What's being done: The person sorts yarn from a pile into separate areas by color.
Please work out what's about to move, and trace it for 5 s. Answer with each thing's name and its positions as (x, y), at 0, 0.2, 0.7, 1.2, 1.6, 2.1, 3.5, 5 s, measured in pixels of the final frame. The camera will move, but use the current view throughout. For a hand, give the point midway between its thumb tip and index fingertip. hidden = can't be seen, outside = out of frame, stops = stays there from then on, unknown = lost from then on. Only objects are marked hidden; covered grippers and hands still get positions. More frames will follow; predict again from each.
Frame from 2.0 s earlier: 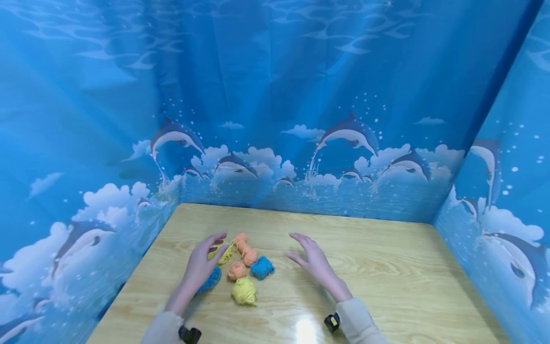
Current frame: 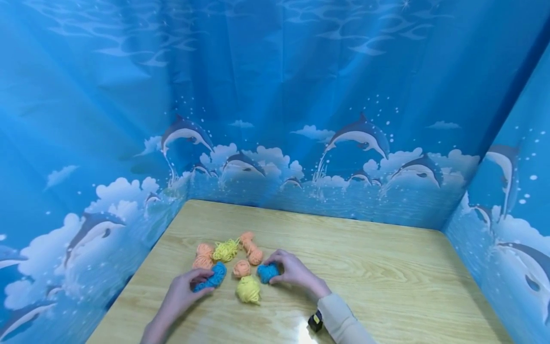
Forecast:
short blue yarn bundle: (267, 272) (268, 273) (272, 267) (290, 256) (306, 247) (328, 241) (346, 249) (347, 251)
long blue yarn bundle: (213, 278) (213, 278) (214, 278) (215, 279) (215, 278) (215, 279) (218, 275) (233, 261)
left hand: (214, 282) (213, 282) (213, 284) (214, 283) (214, 284) (214, 285) (217, 280) (232, 265)
right hand: (265, 275) (266, 274) (271, 268) (289, 257) (305, 249) (328, 242) (346, 250) (348, 249)

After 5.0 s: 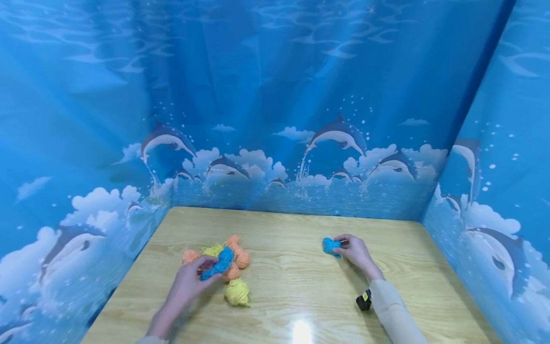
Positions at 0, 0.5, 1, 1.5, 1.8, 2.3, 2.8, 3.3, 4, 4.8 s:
long blue yarn bundle: (220, 265) (231, 257) (246, 252) (258, 248) (266, 244) (280, 240) (292, 237) (299, 234) (310, 233) (312, 234)
left hand: (219, 269) (231, 261) (245, 256) (257, 252) (265, 248) (279, 244) (291, 241) (298, 238) (309, 238) (311, 238)

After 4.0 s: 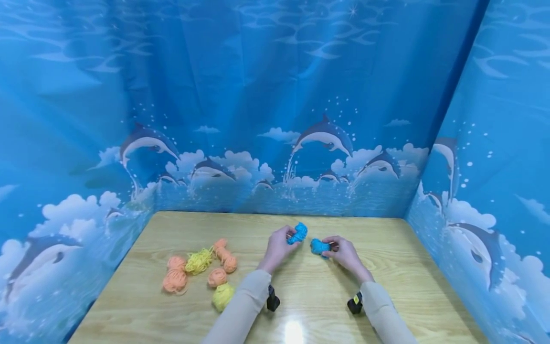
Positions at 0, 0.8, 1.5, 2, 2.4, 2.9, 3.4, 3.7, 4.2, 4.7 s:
left hand: (297, 238) (299, 239) (300, 239) (298, 236) (290, 234) (273, 231) (255, 230) (240, 231) (218, 236) (202, 246)
right hand: (323, 248) (322, 247) (320, 243) (320, 238) (315, 240) (304, 243) (285, 248) (272, 253) (252, 264) (236, 278)

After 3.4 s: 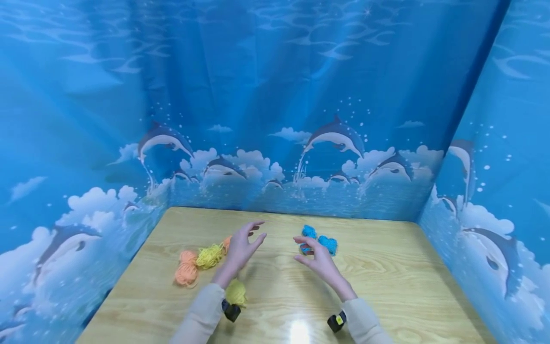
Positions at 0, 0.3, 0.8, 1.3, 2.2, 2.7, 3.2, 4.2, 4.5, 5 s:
round yellow yarn ball: (236, 293) (236, 293) (236, 293) (236, 293) (233, 292) (232, 294) (233, 293) (255, 276) (259, 273) (272, 267)
left hand: (264, 228) (250, 229) (228, 233) (213, 241) (214, 254) (214, 255) (214, 256) stops
right hand: (294, 247) (280, 251) (261, 261) (245, 274) (230, 293) (230, 296) (231, 294) (254, 277) (259, 274) (271, 267)

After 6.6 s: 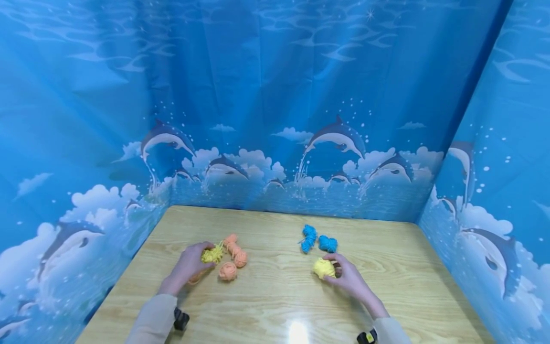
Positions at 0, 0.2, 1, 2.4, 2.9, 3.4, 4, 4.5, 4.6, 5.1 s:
loose yellow yarn bundle: (212, 254) (212, 254) (215, 245) (232, 236) (245, 239) (257, 240) (270, 245) (279, 250) (282, 252) (291, 260)
left hand: (213, 257) (213, 256) (216, 245) (235, 238) (247, 240) (261, 242) (273, 246) (283, 252) (285, 254) (295, 262)

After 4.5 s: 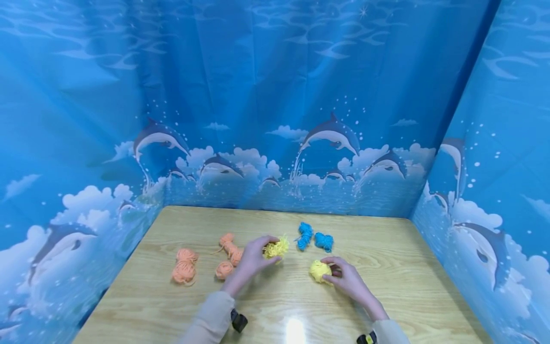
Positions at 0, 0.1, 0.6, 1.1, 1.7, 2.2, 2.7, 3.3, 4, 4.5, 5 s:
loose yellow yarn bundle: (276, 248) (278, 250) (288, 258) (295, 265) (298, 267) stops
left hand: (280, 250) (281, 252) (292, 260) (298, 265) (300, 266) (295, 261) (285, 255) (263, 247) (236, 249) (228, 260) (229, 266)
right hand: (321, 270) (321, 270) (321, 270) (321, 271) (321, 271) (327, 262) (323, 256) (306, 248) (285, 241) (268, 238) (248, 236)

